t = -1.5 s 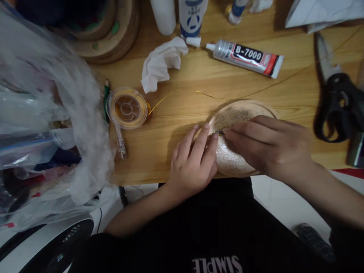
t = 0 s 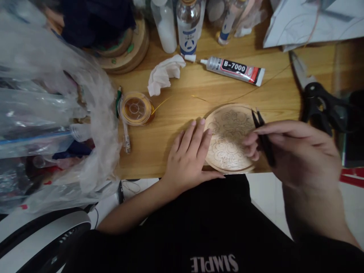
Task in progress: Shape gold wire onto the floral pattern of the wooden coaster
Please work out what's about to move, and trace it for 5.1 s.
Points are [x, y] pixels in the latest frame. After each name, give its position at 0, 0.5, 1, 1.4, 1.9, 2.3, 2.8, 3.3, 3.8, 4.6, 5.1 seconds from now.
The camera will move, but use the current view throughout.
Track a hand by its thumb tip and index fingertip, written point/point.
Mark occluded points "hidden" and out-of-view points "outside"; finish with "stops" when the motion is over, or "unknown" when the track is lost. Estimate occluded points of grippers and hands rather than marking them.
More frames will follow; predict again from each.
black tweezers: [264, 140] [246, 143] [242, 141] [244, 140] [240, 141] [238, 148] [236, 149] [234, 152] [246, 145] [258, 137] [250, 139]
left hand: [230, 179]/[210, 131] [228, 177]/[210, 131] [229, 175]/[210, 131] [229, 174]/[210, 131] [228, 172]/[210, 131] [227, 170]/[210, 130] [226, 168]/[210, 130] [226, 170]/[210, 130] [225, 172]/[211, 130] [226, 171]/[216, 135] [223, 169]/[216, 136]
right hand: [268, 134]/[257, 129] [230, 145]/[221, 135] [227, 143]/[219, 138] [228, 143]/[220, 138] [224, 143]/[218, 139] [222, 145]/[216, 140] [221, 147]/[214, 138] [221, 150]/[215, 140] [227, 144]/[224, 135] [235, 137]/[237, 130] [229, 139]/[229, 126]

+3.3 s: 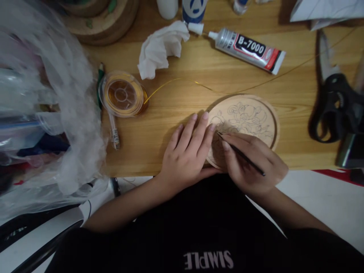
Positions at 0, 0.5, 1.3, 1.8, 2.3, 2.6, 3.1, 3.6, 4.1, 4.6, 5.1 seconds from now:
black tweezers: [242, 154] [257, 147] [272, 138] [262, 139] [255, 127] [249, 121] [250, 142] [237, 150] [329, 148] [315, 160] [313, 113]
round wooden coaster with floral pattern: [241, 133] [242, 134] [244, 135] [243, 135] [241, 134] [239, 134] [240, 131] [238, 132] [245, 131] [249, 137] [263, 156]
left hand: [230, 172]/[214, 125] [228, 173]/[215, 126] [228, 172]/[220, 131] [226, 170]/[221, 133] [228, 168]/[220, 132] [226, 167]/[219, 131] [224, 164]/[216, 135] [225, 169]/[217, 134] [246, 172]/[227, 137] [220, 135]/[227, 103] [215, 183]/[231, 170]
right hand: [225, 149]/[222, 139] [233, 143]/[232, 134] [244, 135]/[247, 128] [236, 138]/[240, 123] [237, 136]/[221, 131] [236, 134]/[215, 129] [226, 139]/[224, 129] [219, 146]/[212, 133] [314, 134]/[307, 128] [305, 153]/[296, 143] [291, 124]/[270, 110]

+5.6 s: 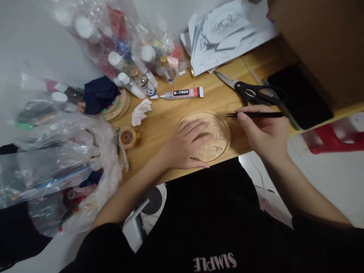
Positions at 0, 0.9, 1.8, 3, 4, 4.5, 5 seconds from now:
black tweezers: [256, 114] [261, 124] [252, 127] [236, 129] [235, 131] [235, 134] [237, 135]
round wooden coaster with floral pattern: [204, 139] [198, 132] stops
left hand: [210, 167]/[212, 138] [216, 153]/[217, 135] [218, 153]/[213, 129] [218, 152]/[213, 130] [216, 148]/[212, 129] [213, 145]/[213, 129] [212, 145]/[212, 126]
right hand: [237, 113]/[235, 111] [243, 124]/[245, 116] [234, 130]/[235, 120] [224, 132]/[218, 123] [224, 135]/[219, 123] [223, 138]/[218, 124] [225, 139]/[220, 125]

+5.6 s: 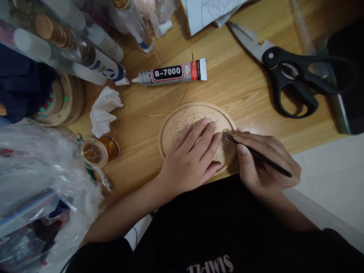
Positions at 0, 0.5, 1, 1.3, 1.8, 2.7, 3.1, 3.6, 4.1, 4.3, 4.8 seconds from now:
black tweezers: [259, 155] [258, 155] [276, 160] [264, 158] [259, 156] [257, 157] [258, 156] [268, 142] [266, 133] [266, 125] [282, 136]
right hand: [235, 149]/[234, 138] [234, 148]/[233, 137] [245, 153]/[249, 139] [238, 154]/[240, 139] [237, 152]/[238, 137] [236, 152]/[235, 138] [235, 151]/[233, 138] [240, 143]/[236, 136] [255, 142]/[231, 141] [254, 136]/[229, 136] [252, 142]/[244, 130]

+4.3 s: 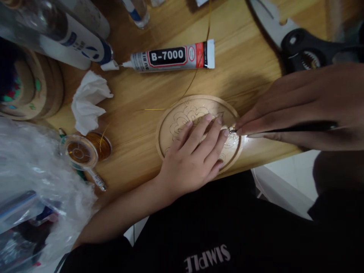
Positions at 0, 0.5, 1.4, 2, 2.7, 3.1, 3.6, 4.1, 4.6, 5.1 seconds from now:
black tweezers: [287, 128] [304, 141] [285, 151] [286, 153] [283, 154] [279, 154] [311, 146] [314, 146] stops
left hand: [223, 160]/[226, 132] [222, 160]/[226, 132] [222, 160]/[229, 132] [223, 159]/[228, 132] [224, 159]/[228, 133] [223, 159]/[228, 132] [224, 163]/[231, 137] [225, 166]/[233, 138] [229, 166]/[225, 134] [228, 166]/[231, 134]
right hand: [271, 140]/[239, 138] [262, 143]/[261, 132] [251, 149]/[250, 144] [252, 149]/[253, 144] [250, 150]/[253, 144] [248, 151]/[247, 144] [265, 143]/[285, 131] stops

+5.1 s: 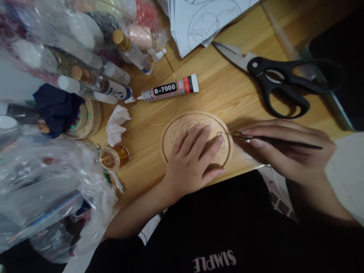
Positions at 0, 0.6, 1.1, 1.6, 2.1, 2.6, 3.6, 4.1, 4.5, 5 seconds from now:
black tweezers: [278, 141] [280, 141] [280, 141] [279, 142] [297, 121] [322, 100] [351, 232] [310, 175] [301, 182] [298, 181]
round wooden coaster with floral pattern: [196, 143] [196, 143] [197, 143] [196, 146] [194, 158] stops
long loose strand of gold wire: [177, 101] [177, 101] [177, 101] [195, 108] [214, 115] [226, 109] [265, 186] [250, 179] [260, 161] [259, 168]
left hand: [223, 168]/[220, 140] [223, 169]/[218, 140] [222, 169]/[219, 142] [214, 165]/[214, 143] [162, 141]/[166, 129] [197, 134]/[198, 111] [279, 222]/[268, 244] [255, 206]/[262, 201] [262, 212]/[275, 221] [263, 210]/[273, 212]
right hand: [248, 144]/[247, 131] [249, 143]/[249, 133] [250, 142]/[247, 135] [250, 143]/[246, 138] [281, 119]/[256, 114] unknown

